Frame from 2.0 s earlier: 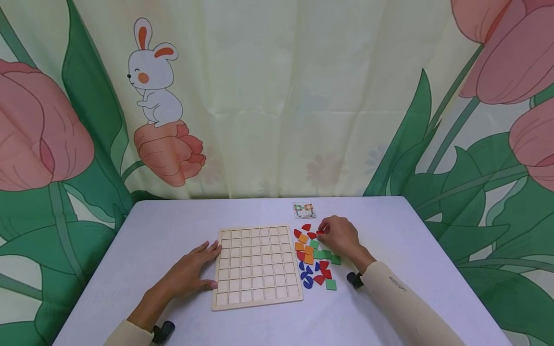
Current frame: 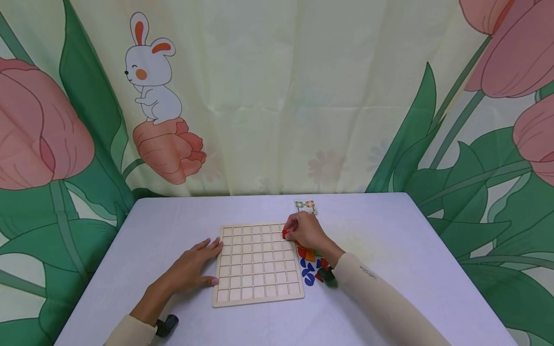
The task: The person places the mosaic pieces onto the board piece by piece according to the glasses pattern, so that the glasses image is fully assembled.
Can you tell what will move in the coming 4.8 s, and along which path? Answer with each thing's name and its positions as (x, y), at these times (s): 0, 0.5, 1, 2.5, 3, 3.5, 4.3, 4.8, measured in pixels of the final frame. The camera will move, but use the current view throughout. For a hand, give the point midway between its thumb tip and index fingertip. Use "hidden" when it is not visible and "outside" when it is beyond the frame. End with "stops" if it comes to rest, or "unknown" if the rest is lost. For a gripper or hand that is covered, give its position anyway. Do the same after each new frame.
orange square mosaic piece: (304, 235) (304, 235) (304, 235) (304, 235) (305, 234) (300, 230) (277, 236) (275, 236)
right hand: (287, 236) (287, 237) (288, 237) (308, 236) (309, 237) (303, 232) (280, 238) (277, 237)

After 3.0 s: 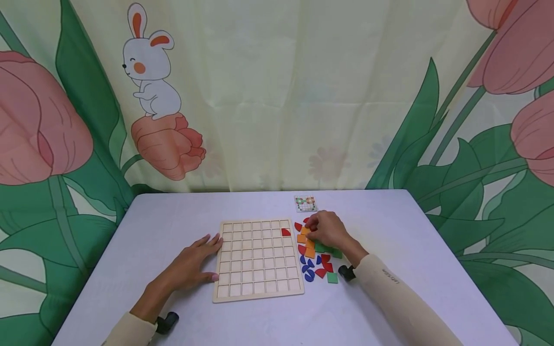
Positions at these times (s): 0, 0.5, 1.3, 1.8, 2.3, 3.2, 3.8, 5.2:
orange square mosaic piece: (306, 231) (300, 227) (277, 232) stops
red quarter-circle mosaic piece: (298, 226) (298, 226) hidden hidden hidden hidden (297, 225) (283, 226)
right hand: (309, 234) (303, 229) (280, 235) (277, 234) (278, 233) (294, 226) (300, 226) (287, 224)

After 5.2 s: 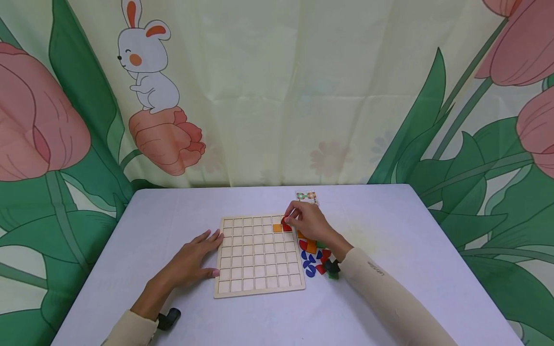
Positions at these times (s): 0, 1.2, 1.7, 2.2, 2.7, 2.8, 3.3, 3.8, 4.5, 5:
red quarter-circle mosaic piece: (284, 222) (268, 229) stops
orange square mosaic piece: (301, 235) (301, 235) (301, 235) (301, 235) (301, 235) (301, 235) (303, 234) (301, 234) (296, 231) (287, 235)
right hand: (287, 220) (270, 229) (273, 229) (286, 226) (301, 224) (304, 224) (305, 233) (303, 236) (299, 230) (288, 233)

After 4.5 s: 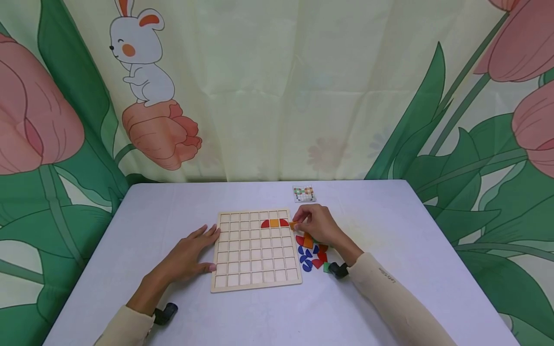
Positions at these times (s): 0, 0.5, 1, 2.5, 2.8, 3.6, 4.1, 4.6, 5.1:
orange square mosaic piece: (293, 226) (283, 230) (277, 231) (267, 232) stops
right hand: (296, 226) (284, 228) (279, 230) (272, 232) (270, 232) (269, 231) (268, 230) (282, 223) (298, 217)

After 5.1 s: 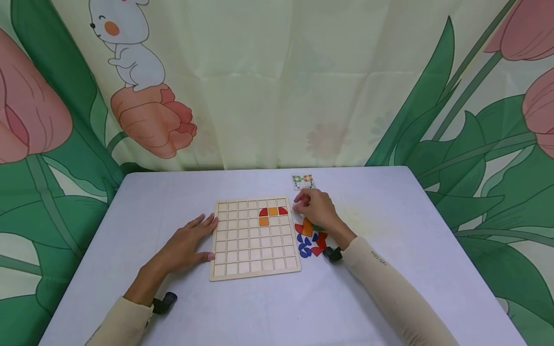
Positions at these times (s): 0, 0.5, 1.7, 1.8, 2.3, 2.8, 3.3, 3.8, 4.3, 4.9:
red quarter-circle mosaic piece: (305, 199) (305, 198) (304, 204) (304, 204) (302, 204) (297, 205) (287, 209) (273, 221) (266, 229) (264, 229)
right hand: (297, 206) (307, 202) (303, 206) (303, 207) (302, 206) (299, 207) (287, 211) (275, 223) (270, 230) (267, 230)

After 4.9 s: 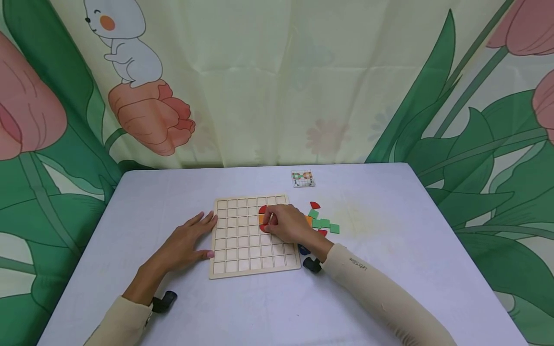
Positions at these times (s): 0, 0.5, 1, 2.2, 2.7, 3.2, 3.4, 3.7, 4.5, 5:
orange square mosaic piece: hidden hidden hidden (306, 229) (300, 226) (282, 228) (279, 227) (276, 227) stops
right hand: (267, 228) (275, 222) (297, 218) (310, 231) (303, 227) (285, 228) (283, 228) (279, 228) (292, 218) (297, 223)

